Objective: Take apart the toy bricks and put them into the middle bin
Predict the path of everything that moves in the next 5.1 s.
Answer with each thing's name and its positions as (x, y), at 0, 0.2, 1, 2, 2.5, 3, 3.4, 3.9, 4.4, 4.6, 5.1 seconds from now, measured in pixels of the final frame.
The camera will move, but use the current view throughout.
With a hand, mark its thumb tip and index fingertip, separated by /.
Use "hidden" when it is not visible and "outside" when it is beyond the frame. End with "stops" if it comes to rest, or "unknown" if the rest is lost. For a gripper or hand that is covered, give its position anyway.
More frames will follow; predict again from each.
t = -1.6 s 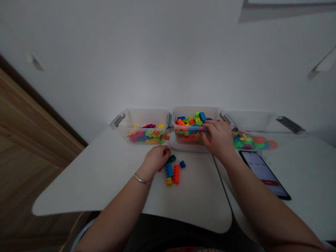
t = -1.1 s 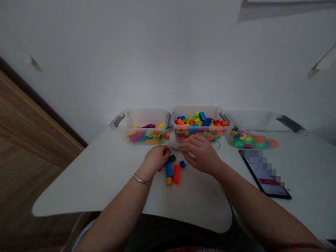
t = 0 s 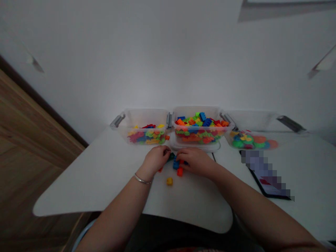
long light blue brick: (176, 164) (177, 162) (178, 158) (193, 134) (213, 124) (208, 121) stops
long orange brick: (180, 171) (180, 171) (180, 171) (180, 171) (180, 171) (180, 171) (180, 171) (183, 169) (182, 168) (181, 161) (183, 146)
right hand: (181, 165)/(176, 162) (183, 160)/(174, 158) (181, 158)/(178, 153) (200, 137)/(202, 135) (221, 125)/(221, 122) (212, 127)/(209, 128) (211, 127)/(208, 125) (187, 168)/(179, 163) (186, 165)/(183, 168) (185, 160)/(180, 159) (187, 149)/(189, 147)

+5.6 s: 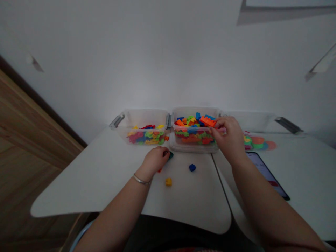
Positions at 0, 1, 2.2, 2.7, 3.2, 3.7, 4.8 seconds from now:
long orange brick: (208, 122) (200, 124) stops
small dark blue brick: (192, 167) (192, 167) (190, 165) (202, 137) (216, 120) hidden hidden
right hand: (212, 127)/(214, 130) (202, 134)/(199, 131) (191, 169)/(188, 169) (199, 137)/(195, 138) (209, 129)/(206, 120) (204, 132)/(204, 124) (176, 179)/(172, 179)

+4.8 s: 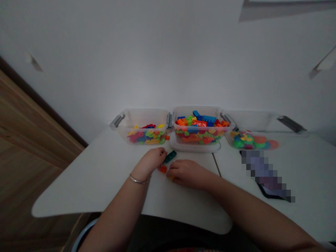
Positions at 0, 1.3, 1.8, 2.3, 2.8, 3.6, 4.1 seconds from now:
small yellow brick: (171, 178) (189, 164) (189, 157) (215, 121) (213, 123) (210, 125) (210, 125)
small orange brick: (163, 169) (175, 165) stops
left hand: (165, 153)/(165, 160) (175, 163)/(173, 161) (175, 161)/(175, 158) (174, 162)/(175, 160) (174, 162)/(175, 161) (168, 155)/(170, 155) (168, 156)/(170, 155)
right hand: (174, 180)/(170, 179) (190, 163)/(187, 161) (190, 158)/(185, 157) (216, 124)/(216, 119) (211, 127)/(206, 126) (175, 168)/(173, 167) (177, 167)/(173, 168)

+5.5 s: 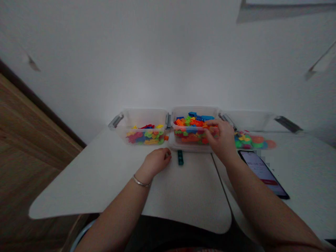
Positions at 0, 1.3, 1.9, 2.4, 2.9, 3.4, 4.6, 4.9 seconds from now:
long dark green brick: (180, 157) (180, 157) (181, 161) (182, 161) (181, 157) (181, 154) (222, 116) (223, 121)
left hand: (169, 157)/(169, 156) (170, 156)/(170, 156) (170, 156)/(170, 155) (170, 156)/(171, 156) (172, 155)/(173, 157) (178, 154)/(179, 156) (171, 153)/(171, 157) (171, 154)/(172, 158)
right hand: (206, 129)/(206, 126) (198, 136)/(194, 132) (184, 164)/(174, 161) (184, 160)/(177, 162) (184, 158)/(179, 156) (183, 156)/(179, 152) (223, 121)/(220, 113) (220, 122)/(215, 117)

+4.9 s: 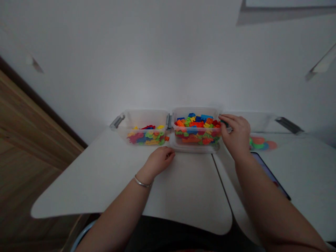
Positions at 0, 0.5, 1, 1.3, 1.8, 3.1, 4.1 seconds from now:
long dark green brick: (225, 122) (216, 119) (217, 119) (217, 117) (216, 116) (221, 117) (221, 117)
small orange brick: (166, 139) (166, 139) (166, 139) (166, 139) (166, 139) hidden (186, 149)
left hand: (173, 155)/(173, 159) (174, 155)/(174, 158) (174, 155)/(174, 158) (173, 155)/(174, 158) (169, 149)/(170, 141) (168, 145)/(172, 134) (183, 147)/(182, 141)
right hand: (222, 123)/(217, 118) (213, 127)/(210, 118) (215, 128)/(211, 125) (215, 128)/(210, 122) (214, 128)/(210, 122) (216, 128)/(212, 121) (185, 149)/(182, 148)

